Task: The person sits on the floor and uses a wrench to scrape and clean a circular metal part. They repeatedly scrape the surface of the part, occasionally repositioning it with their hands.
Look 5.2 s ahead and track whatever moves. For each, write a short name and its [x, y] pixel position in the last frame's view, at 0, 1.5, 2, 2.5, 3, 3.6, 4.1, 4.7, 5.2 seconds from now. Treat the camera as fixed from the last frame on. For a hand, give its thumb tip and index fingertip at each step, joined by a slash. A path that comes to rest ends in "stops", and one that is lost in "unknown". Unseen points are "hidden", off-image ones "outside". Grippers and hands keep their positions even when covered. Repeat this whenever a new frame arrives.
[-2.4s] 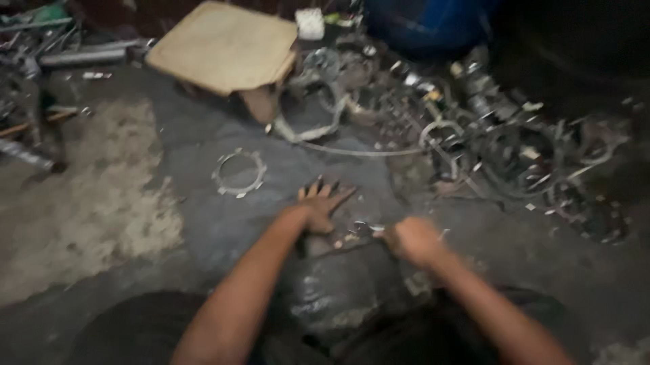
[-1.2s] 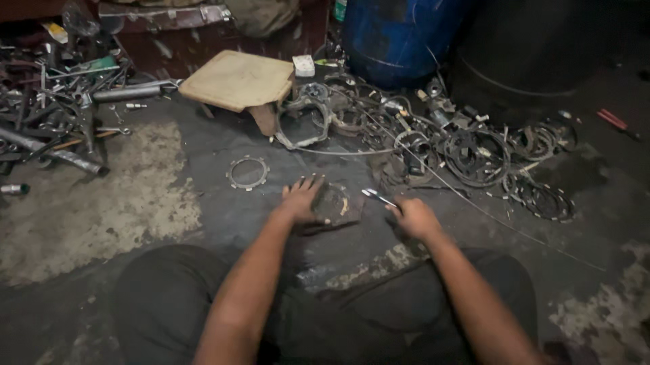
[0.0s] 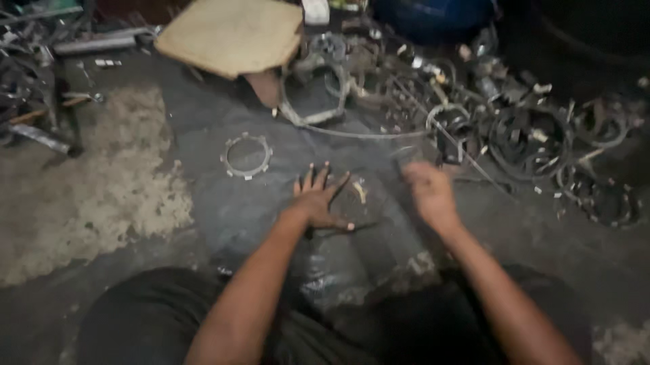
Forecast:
silver open-ended wrench: hidden [387, 213] [390, 214] hidden hidden [379, 209] [415, 177] [388, 202] [385, 208]
worn clutch plate ring with tan lining: [343, 201] [339, 193] [344, 195] [339, 190] [342, 184] [334, 193] [340, 186] [347, 197] [342, 193]
left hand: [348, 233]/[345, 175] [343, 224]/[345, 170] [349, 228]/[350, 172] [343, 225]/[343, 172] [344, 218]/[343, 163] [341, 224]/[339, 170] [344, 220]/[346, 164] [352, 222]/[345, 163] [351, 227]/[345, 167]
right hand: [397, 187]/[395, 188] [379, 212]/[396, 219] [385, 204]/[389, 206] [386, 188]/[388, 206] [386, 187]/[387, 196] [373, 208]/[390, 216] [409, 176]/[414, 192] [381, 191]/[387, 195] [383, 198]/[387, 209]

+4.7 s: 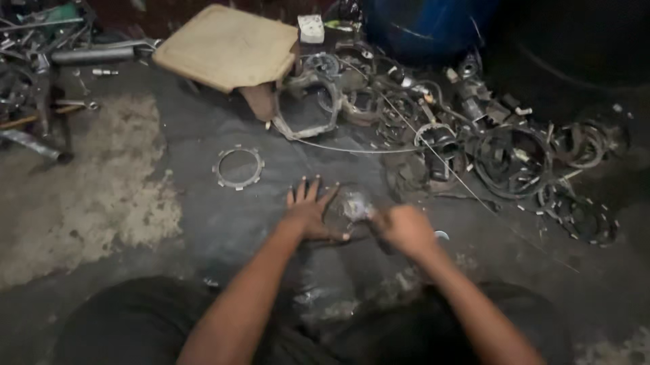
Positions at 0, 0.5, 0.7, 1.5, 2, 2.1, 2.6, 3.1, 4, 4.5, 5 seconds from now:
silver open-ended wrench: [380, 217] [377, 223] [377, 237] [377, 215] [375, 218] [377, 221] [417, 208] [426, 231] [300, 174] stops
worn clutch plate ring with tan lining: [339, 211] [335, 207] [337, 215] [341, 197] [337, 194] [328, 206] [339, 209] [339, 209] [337, 207] stops
left hand: [344, 236]/[338, 178] [343, 241]/[338, 182] [345, 240]/[333, 183] [348, 233]/[341, 173] [342, 224]/[335, 163] [344, 227]/[335, 165] [348, 195]/[326, 146] [403, 259]/[390, 230] [304, 186]/[299, 198] [300, 185]/[302, 192] [301, 184]/[298, 189]
right hand: [373, 206]/[379, 211] [375, 213]/[379, 224] [371, 231]/[376, 239] [371, 213]/[377, 224] [367, 216]/[389, 228] [365, 202]/[379, 217] [418, 195]/[409, 199] [442, 217]/[427, 207] [340, 229]/[358, 195] [342, 229]/[363, 189] [340, 229]/[356, 190]

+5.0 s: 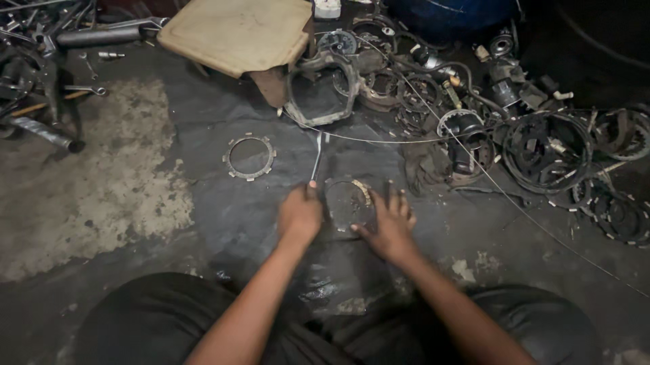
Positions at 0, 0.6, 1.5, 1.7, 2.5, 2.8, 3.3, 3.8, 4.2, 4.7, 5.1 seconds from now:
silver open-ended wrench: [315, 172] [314, 191] [351, 217] [342, 216] [334, 191] [339, 200] [336, 192] [337, 195] [353, 210] [328, 190] [335, 196]
left hand: [311, 183]/[308, 188] [313, 198]/[313, 204] [359, 229]/[352, 231] [357, 232]/[348, 232] [327, 202]/[347, 210] [346, 229]/[341, 231] [348, 219]/[347, 223] [356, 225]/[347, 214] [350, 218]/[350, 230] [330, 199]/[342, 218] [337, 210]/[346, 224]

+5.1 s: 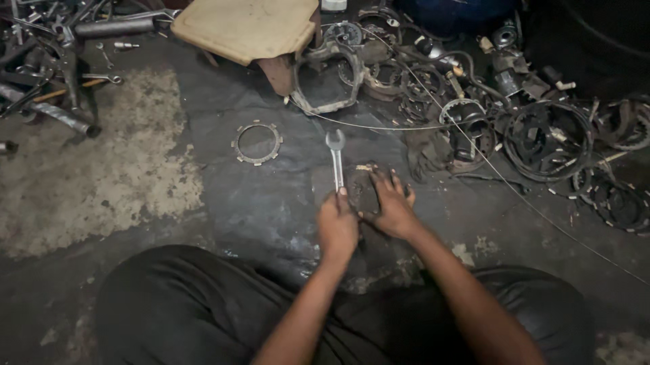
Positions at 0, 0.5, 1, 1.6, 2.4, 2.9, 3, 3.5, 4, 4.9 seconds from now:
silver open-ended wrench: [338, 176] [343, 188] [342, 184] [339, 184] [328, 189] [331, 193] [331, 193] [330, 176] [338, 177] [336, 198]
left hand: [341, 190]/[349, 203] [348, 203]/[347, 208] [351, 206]/[345, 207] [342, 191]/[346, 205] [329, 191]/[343, 205] [332, 195]/[347, 209] [332, 195]/[346, 209] [334, 191]/[343, 203] [343, 198]/[343, 203] [343, 205]/[345, 216]

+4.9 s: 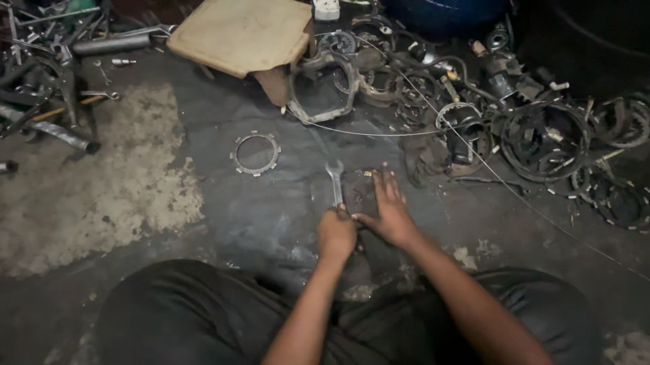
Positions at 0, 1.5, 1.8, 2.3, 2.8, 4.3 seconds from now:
silver open-ended wrench: [338, 199] [349, 204] [340, 190] [325, 182] [351, 201] [352, 197]
left hand: [345, 206]/[347, 216] [359, 212]/[350, 216] [343, 196]/[342, 206] [329, 189]/[339, 200] [355, 211]/[351, 215] [362, 203]/[354, 209]
right hand: [356, 218]/[376, 170] [357, 219]/[383, 171] [361, 217]/[390, 170] [361, 210]/[401, 160] [359, 210]/[382, 165] [363, 211]/[388, 166]

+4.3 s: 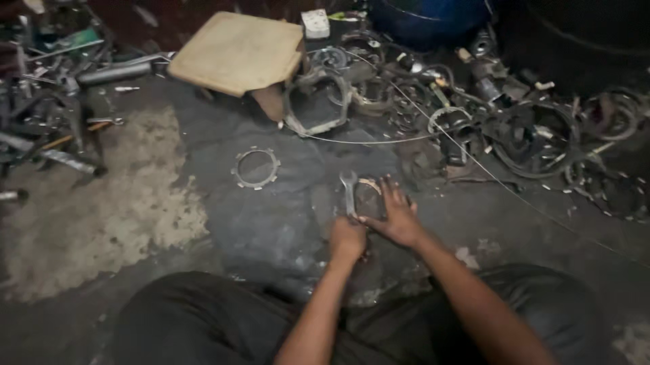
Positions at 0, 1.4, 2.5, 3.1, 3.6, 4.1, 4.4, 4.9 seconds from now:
silver open-ended wrench: [351, 207] [356, 185] [422, 202] [412, 198] [423, 198] [419, 206] [406, 215] [407, 213]
left hand: [361, 212]/[355, 219] [359, 202]/[359, 209] [368, 228]/[335, 177] [369, 226]/[344, 162] [373, 224]/[350, 172] [366, 228]/[358, 173] stops
right hand: [363, 220]/[385, 176] [380, 190]/[373, 189] [421, 213]/[428, 213] [414, 205]/[417, 210] [424, 205]/[427, 195] [421, 207]/[429, 209] [406, 214]/[411, 217] [419, 204]/[416, 207]

